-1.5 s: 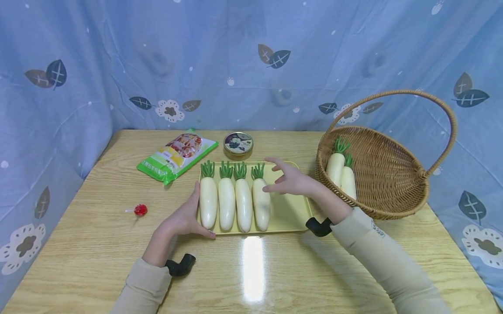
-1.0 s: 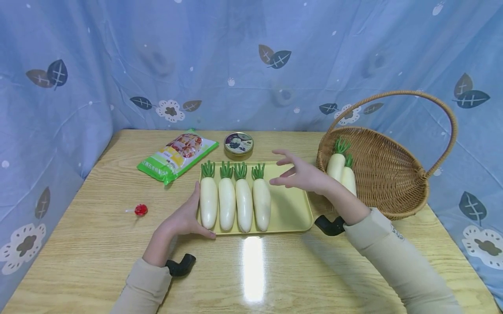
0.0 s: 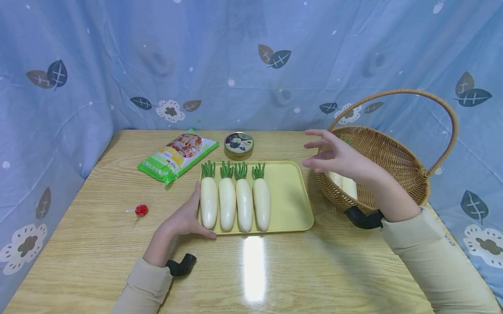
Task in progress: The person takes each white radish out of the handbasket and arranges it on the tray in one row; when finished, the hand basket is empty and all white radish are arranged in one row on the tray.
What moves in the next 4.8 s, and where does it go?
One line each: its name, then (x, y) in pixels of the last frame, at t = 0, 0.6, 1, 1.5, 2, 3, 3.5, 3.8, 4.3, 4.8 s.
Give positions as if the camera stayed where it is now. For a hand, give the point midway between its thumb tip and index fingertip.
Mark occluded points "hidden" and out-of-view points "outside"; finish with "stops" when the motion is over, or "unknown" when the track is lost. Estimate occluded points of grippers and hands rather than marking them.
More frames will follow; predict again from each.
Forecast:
white radish with green top: (334, 176) (334, 176) (334, 176) (334, 176) (334, 176) (338, 168) (337, 167) (339, 163) (350, 156) (356, 155)
right hand: (306, 146) (331, 139) (345, 135) (343, 142) (338, 149) (332, 158) (331, 161) (332, 157) (344, 143) (351, 139)

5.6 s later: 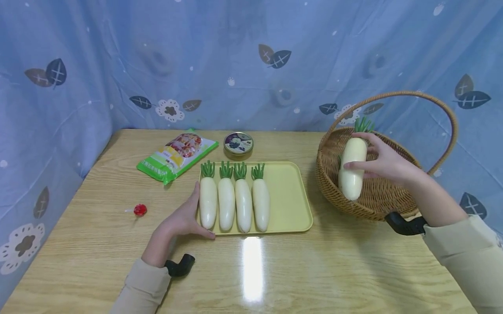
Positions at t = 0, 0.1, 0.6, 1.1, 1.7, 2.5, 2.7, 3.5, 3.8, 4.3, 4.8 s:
white radish with green top: (353, 165) (352, 167) (341, 178) (321, 189) (307, 197) (292, 198) (288, 198) (277, 201) stops
right hand: (353, 148) (352, 149) (339, 160) (318, 173) (302, 181) (288, 186) (284, 185) (272, 190) stops

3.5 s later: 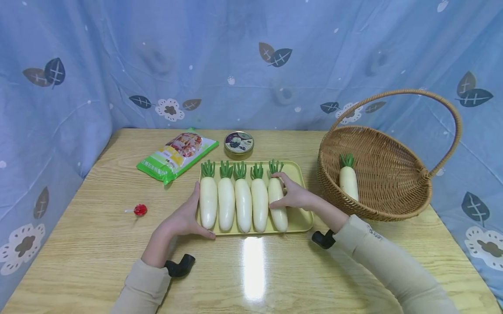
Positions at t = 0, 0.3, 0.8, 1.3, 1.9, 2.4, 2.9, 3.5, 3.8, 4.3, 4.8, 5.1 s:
right hand: (273, 190) (271, 191) (272, 190) (272, 191) (273, 190) (278, 182) (285, 175) (306, 162) (317, 154) (338, 145) stops

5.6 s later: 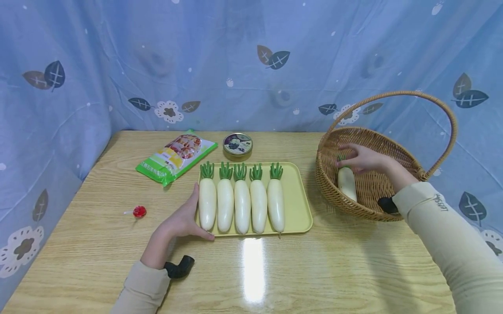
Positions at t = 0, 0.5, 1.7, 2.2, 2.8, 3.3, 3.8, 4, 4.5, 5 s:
white radish with green top: (347, 184) (347, 184) (351, 181) (354, 176) (359, 166) (365, 168) (362, 174) (360, 177) (349, 182) (330, 190)
right hand: (340, 156) (343, 167) (346, 170) (348, 162) (355, 148) (361, 148) (359, 152) (357, 154) (346, 160) (327, 166)

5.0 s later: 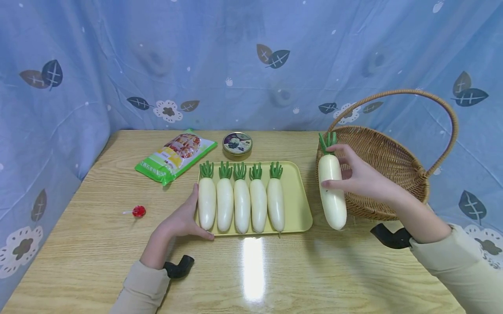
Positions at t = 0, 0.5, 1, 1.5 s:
white radish with green top: (332, 189) (317, 197) (303, 202) hidden
right hand: (328, 166) (311, 174) (298, 182) unknown

